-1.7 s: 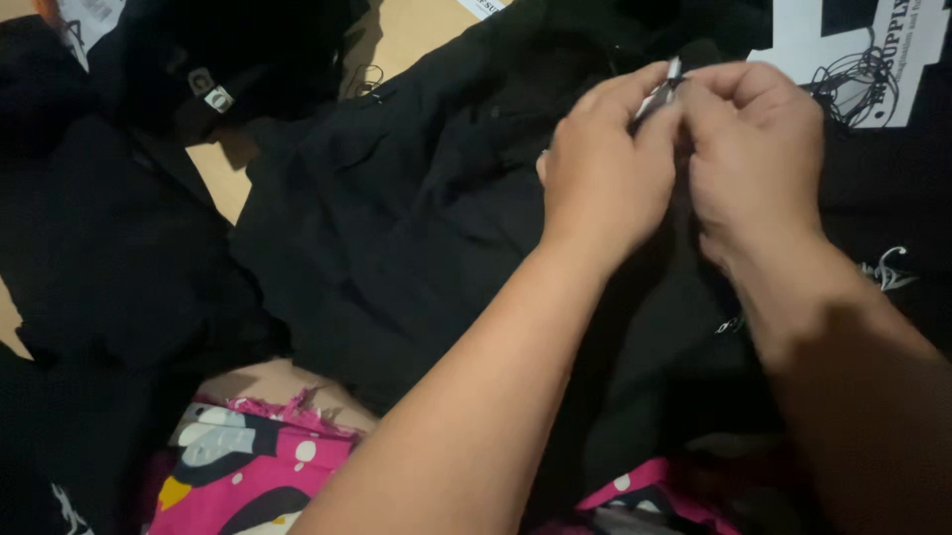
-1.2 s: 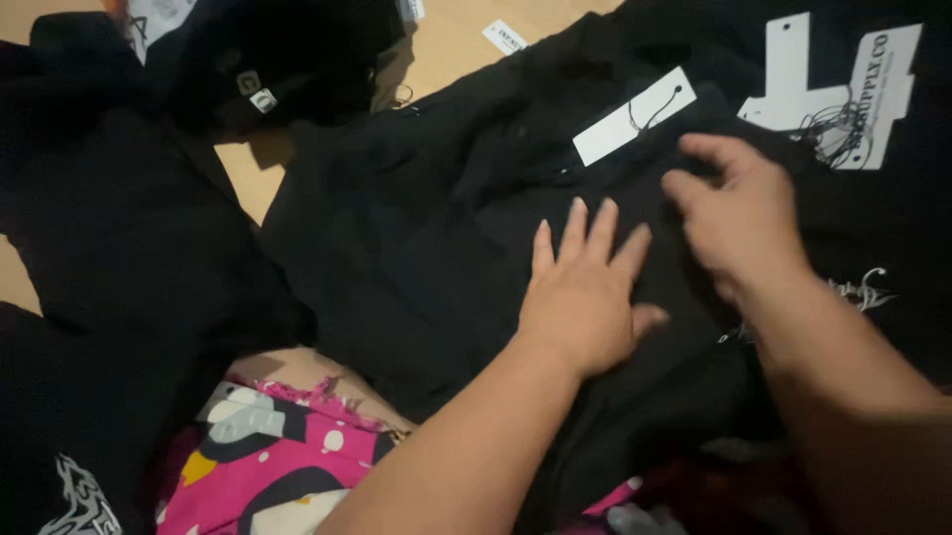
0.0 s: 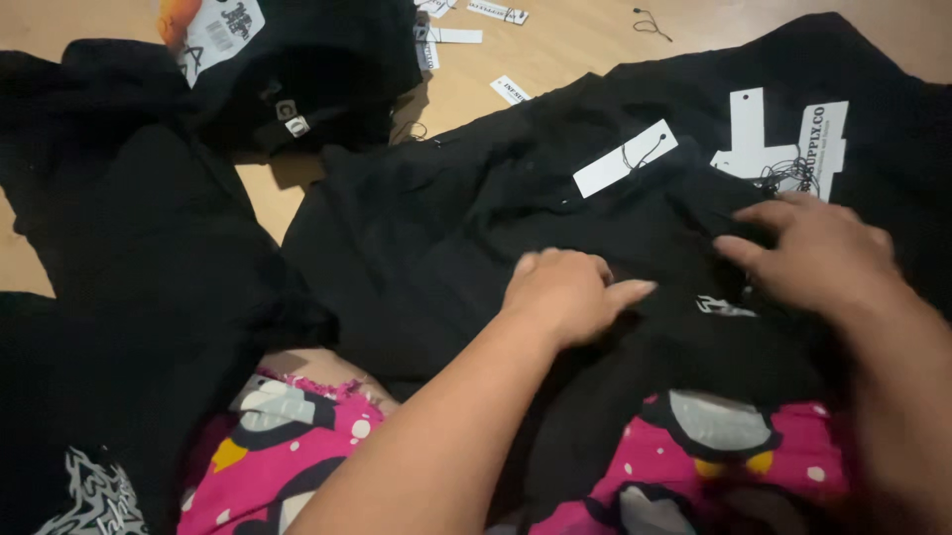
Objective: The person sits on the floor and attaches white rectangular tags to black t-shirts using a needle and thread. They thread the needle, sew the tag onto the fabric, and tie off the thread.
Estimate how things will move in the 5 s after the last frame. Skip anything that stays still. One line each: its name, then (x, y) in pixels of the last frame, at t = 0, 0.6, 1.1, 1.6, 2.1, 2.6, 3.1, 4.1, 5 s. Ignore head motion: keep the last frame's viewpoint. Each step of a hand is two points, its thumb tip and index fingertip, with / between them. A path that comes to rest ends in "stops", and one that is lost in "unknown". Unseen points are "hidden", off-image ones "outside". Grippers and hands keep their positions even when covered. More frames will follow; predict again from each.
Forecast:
black t-shirt with white star logo: (677, 305) (665, 312) (664, 315) (664, 315) (664, 315) (664, 315) (666, 298) (660, 279) (633, 298)
stack of white printed tags: (821, 149) (821, 149) (807, 169) (815, 142) (827, 114) (855, 121) (855, 121) (855, 121) hidden
bundle of black strings: (784, 175) (781, 163) (779, 155) (732, 146) (744, 134) (733, 155) (754, 155) (753, 158) (758, 170)
left hand: (654, 283)/(608, 296) (598, 323)/(575, 267) (598, 318)/(574, 264) (623, 358)/(579, 262) (617, 359)/(577, 262) (688, 376)/(659, 297) (677, 366)/(691, 347) (616, 256)/(598, 294) (585, 276)/(571, 290)
right hand: (721, 242)/(743, 216) (743, 216)/(743, 209) (805, 133)/(799, 98) (727, 187)/(720, 133) (745, 166)/(751, 160) (748, 176)/(725, 146) (752, 190)/(763, 169) (796, 198)/(774, 171) (777, 199)/(760, 179)

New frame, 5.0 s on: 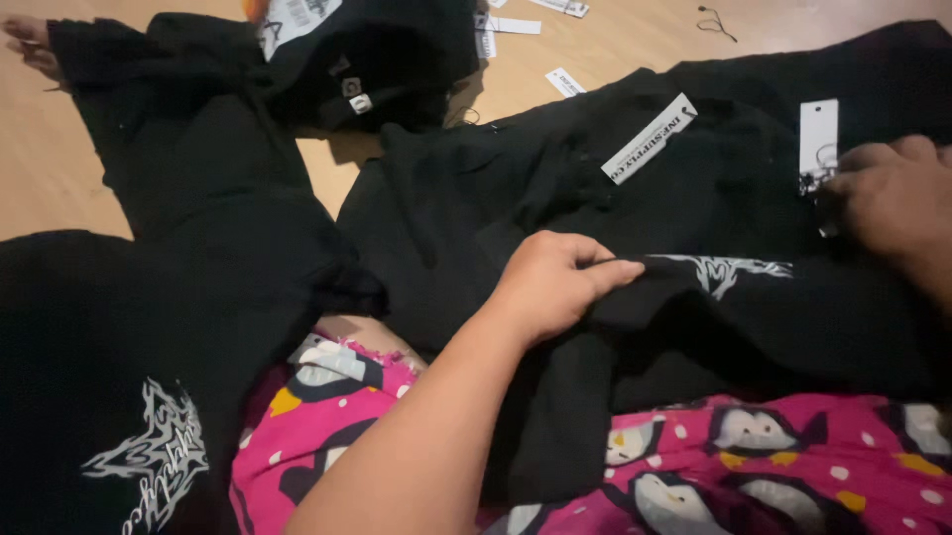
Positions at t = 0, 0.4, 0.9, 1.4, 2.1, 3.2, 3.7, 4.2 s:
black t-shirt with white star logo: (684, 297) (692, 307) (683, 305) (698, 315) (727, 327) (701, 314) (654, 313) (628, 304)
plain white tag with hole: (818, 141) (818, 141) (818, 141) (818, 141) (818, 141) (792, 149) (814, 155) (813, 147)
bundle of black strings: (821, 186) (870, 174) hidden hidden hidden hidden hidden hidden
left hand: (638, 270)/(621, 284) (676, 293)/(644, 318) (639, 270)/(595, 193) (623, 290)/(609, 157) (628, 279)/(604, 245) (564, 286)/(540, 282) (504, 306)/(478, 307) (495, 274)/(507, 234)
right hand: (839, 218)/(822, 196) (863, 194)/(871, 146) (715, 211)/(746, 176) (746, 258)/(732, 219) (785, 271)/(792, 270) (752, 219)/(775, 168) (776, 188)/(801, 184) (814, 172)/(797, 181)

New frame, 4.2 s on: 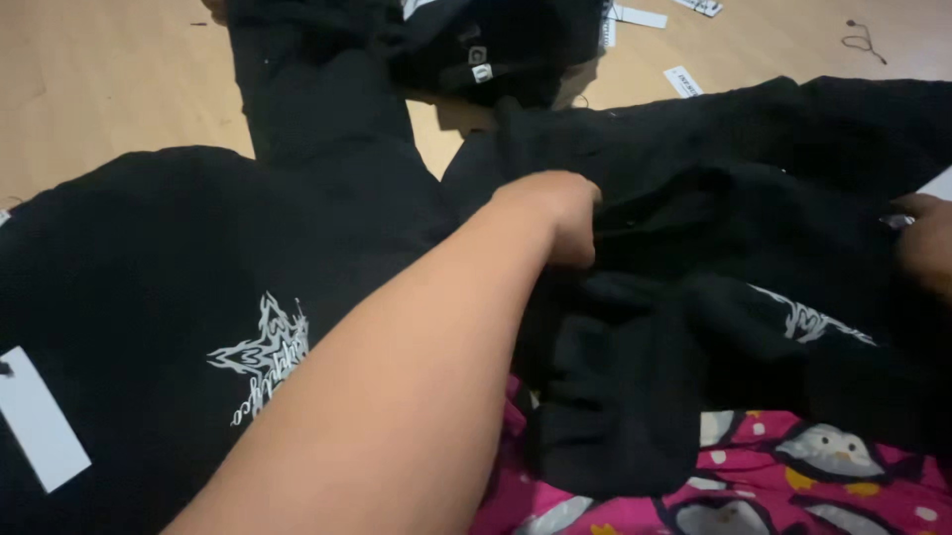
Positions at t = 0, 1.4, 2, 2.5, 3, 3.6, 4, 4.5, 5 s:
black t-shirt with white star logo: (714, 312) (658, 310) (640, 301) (450, 274) (173, 439) (210, 463) (178, 452) (139, 411) (174, 395)
plain white tag with hole: (934, 190) (949, 144) (945, 155) stops
left hand: (583, 258)/(598, 222) (515, 273)/(498, 256) (502, 244)/(479, 236) (307, 265)/(276, 260) outside (64, 494)/(40, 468) (30, 501)/(5, 479) outside (143, 321)/(40, 304)
right hand: (926, 218)/(903, 225) (894, 230)/(882, 174) (695, 270)/(688, 268) (524, 215)/(523, 216) (225, 281)/(225, 252) (222, 297)/(223, 281) (201, 279)/(193, 264) (160, 225)/(59, 205) (210, 266)/(147, 213)

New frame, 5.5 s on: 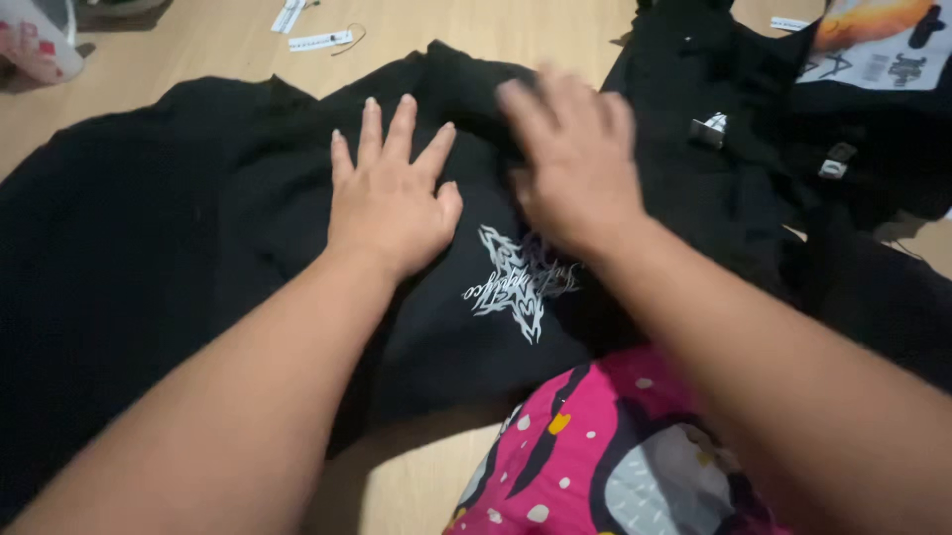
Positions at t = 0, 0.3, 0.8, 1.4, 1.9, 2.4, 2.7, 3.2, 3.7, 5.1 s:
black t-shirt with white star logo: (439, 267) (442, 274) (546, 204) stops
left hand: (449, 191)/(448, 127) (475, 198)/(456, 136) (699, 256)/(670, 207) outside/(882, 461) outside/(879, 463) outside/(878, 462) outside/(878, 462) outside/(875, 460) outside/(875, 461) (867, 267)/(849, 244)
right hand: (506, 185)/(503, 97) (497, 222)/(504, 159) (647, 255)/(660, 206) outside outside outside outside outside outside outside

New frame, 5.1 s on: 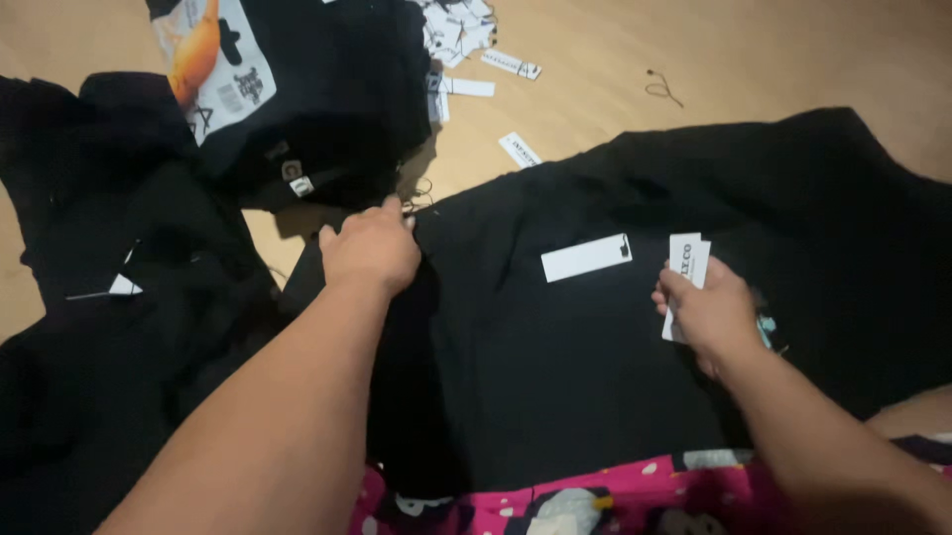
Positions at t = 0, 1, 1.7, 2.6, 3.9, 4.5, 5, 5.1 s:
stack of white printed tags: (686, 279) (680, 278) (680, 279) (479, 210) (402, 189) (399, 174) (424, 147) (456, 206)
left hand: (413, 221)/(399, 206) (377, 210)/(372, 218) (385, 219)/(380, 222) (472, 212)/(472, 219) (393, 220)/(400, 234) (215, 278)/(203, 253) (385, 136)/(395, 136) (425, 125)/(433, 124)
right hand: (668, 276)/(671, 264) (666, 274)/(667, 264) (663, 276)/(666, 266) (469, 237)/(468, 216) (427, 210)/(436, 198) (429, 191)/(420, 176) (432, 175)/(422, 155) (443, 196)/(442, 179)

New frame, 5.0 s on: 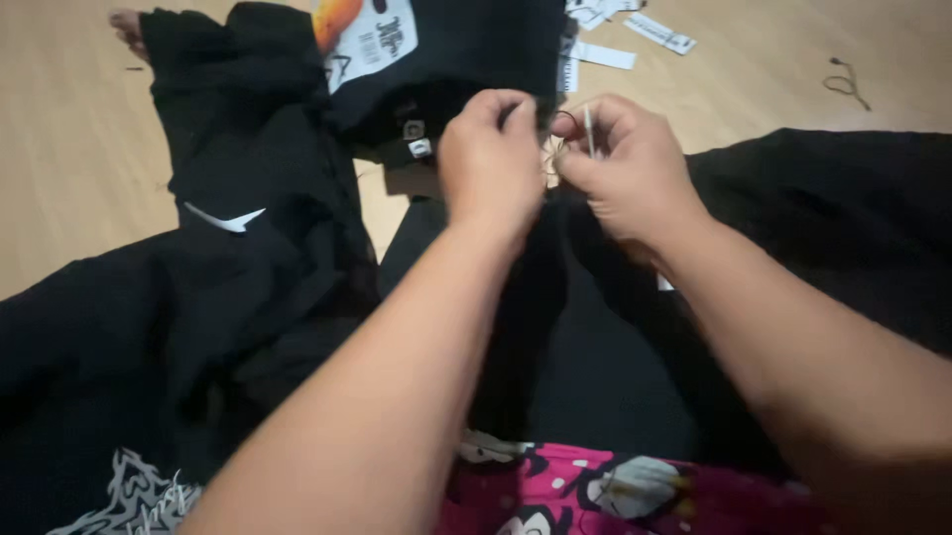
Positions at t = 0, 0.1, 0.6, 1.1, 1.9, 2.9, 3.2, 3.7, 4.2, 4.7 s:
white tag with black string loop: (226, 220) (226, 220) (226, 220) (226, 220) (195, 221) (707, 266) (849, 299) (915, 334) (843, 309) (774, 109)
stack of white printed tags: (591, 134) (609, 207) (716, 292) (666, 292) (412, 255) (723, 288) (863, 321) outside (887, 329) (829, 123)
left hand: (525, 109)/(534, 109) (573, 102)/(579, 101) (595, 188)/(584, 202) (360, 227)/(357, 239) (271, 210)/(273, 205) (692, 277)/(704, 253) (737, 367)/(737, 297) (717, 441)/(701, 340) (713, 472)/(698, 343) (691, 267)/(667, 190)
right hand: (566, 158)/(559, 135) (575, 184)/(578, 166) (678, 274)/(692, 248) (629, 276)/(646, 251) (378, 252)/(382, 224) (671, 255)/(707, 236) (827, 282)/(865, 272) (912, 310)/(949, 299) (856, 294)/(870, 286) (788, 97)/(795, 122)

